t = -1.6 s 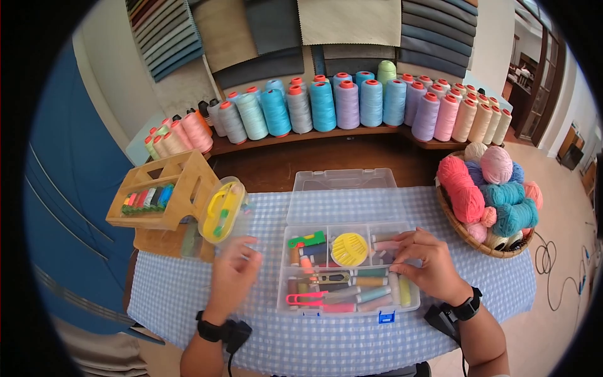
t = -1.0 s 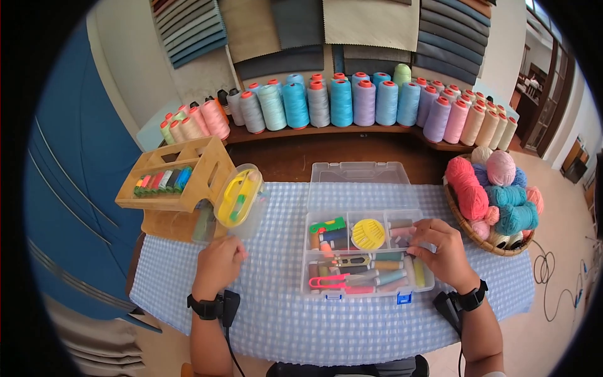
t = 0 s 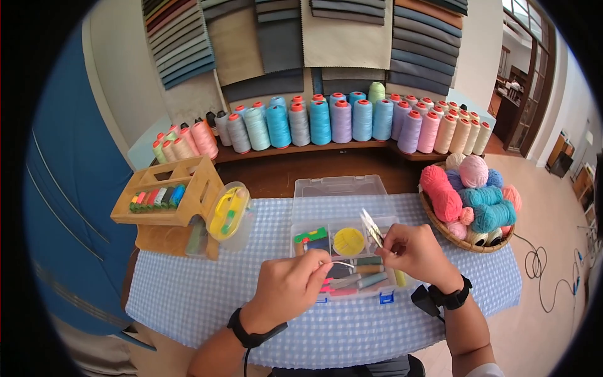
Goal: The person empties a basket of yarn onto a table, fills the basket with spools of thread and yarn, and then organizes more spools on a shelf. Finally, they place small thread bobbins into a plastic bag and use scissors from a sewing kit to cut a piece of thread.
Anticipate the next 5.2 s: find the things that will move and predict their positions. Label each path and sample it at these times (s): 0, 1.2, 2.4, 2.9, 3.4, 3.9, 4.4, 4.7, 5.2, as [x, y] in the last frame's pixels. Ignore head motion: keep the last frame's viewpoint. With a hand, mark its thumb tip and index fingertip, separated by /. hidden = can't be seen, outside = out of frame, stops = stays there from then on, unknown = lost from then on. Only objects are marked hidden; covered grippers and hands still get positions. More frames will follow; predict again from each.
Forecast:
metal thread snips: [374, 233] [370, 247] [364, 261] [363, 262] [362, 263] [353, 260] [351, 260] [360, 254] [360, 254]
short piece of white yarn: [337, 263] [324, 265] [326, 266] [330, 270] [327, 268] [344, 287] [350, 292] stops
left hand: [325, 264]/[324, 261] [321, 268]/[318, 267] [322, 268]/[320, 269] [327, 271]/[324, 273] [323, 271]/[320, 270] [335, 293]/[337, 285] [342, 298]/[343, 291] stops
right hand: [385, 255]/[389, 250] [372, 263]/[371, 256] [366, 275]/[366, 264] unknown

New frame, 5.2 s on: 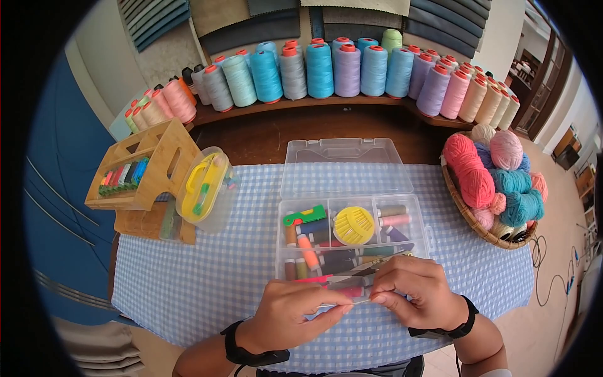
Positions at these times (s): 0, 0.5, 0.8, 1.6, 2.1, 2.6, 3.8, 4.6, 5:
short piece of white yarn: [354, 303] [358, 306] [354, 301] [356, 305] [355, 308] [352, 308] [354, 307] [350, 315] [342, 315]
right hand: [369, 301]/[376, 292] [370, 298]/[382, 296] [367, 314]/[369, 290] [370, 304]/[378, 296] [364, 308]/[369, 306] [362, 310]/[361, 302] [362, 309]/[366, 302] [362, 311]/[367, 307] [359, 320]/[361, 304]

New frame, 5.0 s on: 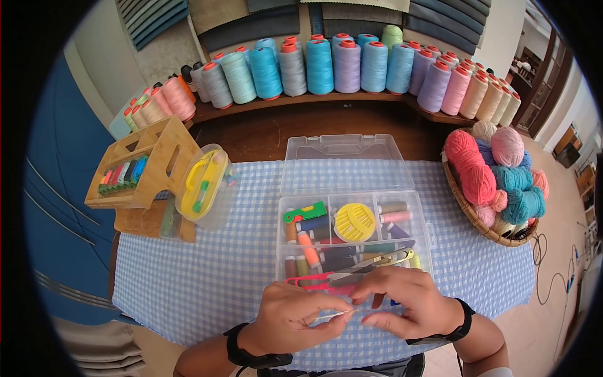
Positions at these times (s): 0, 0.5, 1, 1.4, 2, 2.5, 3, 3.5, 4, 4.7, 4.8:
right hand: [360, 318]/[362, 302] [367, 309]/[369, 303] [364, 309]/[365, 302] [365, 307]/[367, 302] [366, 310]/[363, 306] [370, 312]/[368, 309] [367, 311]/[365, 305] [365, 316]/[363, 310] [366, 314]/[367, 305] stops

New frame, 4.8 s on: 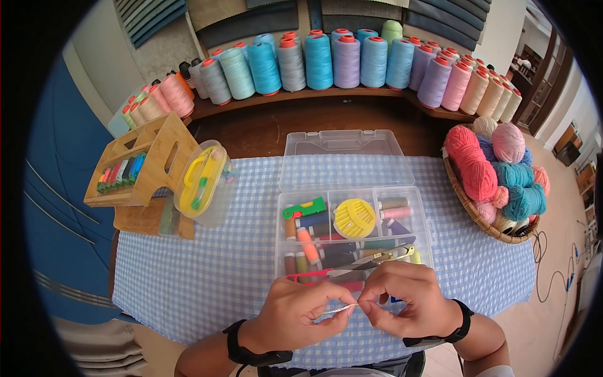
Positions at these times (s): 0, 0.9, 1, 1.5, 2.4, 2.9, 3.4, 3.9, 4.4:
short piece of white yarn: [344, 307] [344, 310] [344, 310] [340, 304] [237, 256] [323, 268] [339, 285] [342, 278] [342, 279]
left hand: [350, 310]/[349, 302] [347, 311]/[347, 303] [347, 311]/[347, 304] [333, 306]/[332, 299] [245, 275]/[238, 264] [316, 278]/[314, 271] [346, 301]/[344, 296] stops
right hand: [365, 308]/[367, 303] [361, 310]/[367, 303] [361, 310]/[366, 303] [375, 298]/[382, 294] [418, 226]/[422, 229] [407, 230]/[401, 214] [360, 313]/[362, 300] [366, 302]/[366, 297] [361, 306]/[360, 299]

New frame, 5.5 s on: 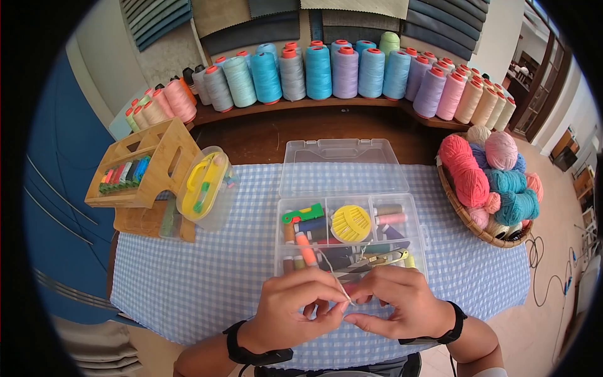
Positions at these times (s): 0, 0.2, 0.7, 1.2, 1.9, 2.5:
right hand: [351, 313]/[358, 301] [352, 311]/[361, 302] [362, 307]/[362, 303] stops

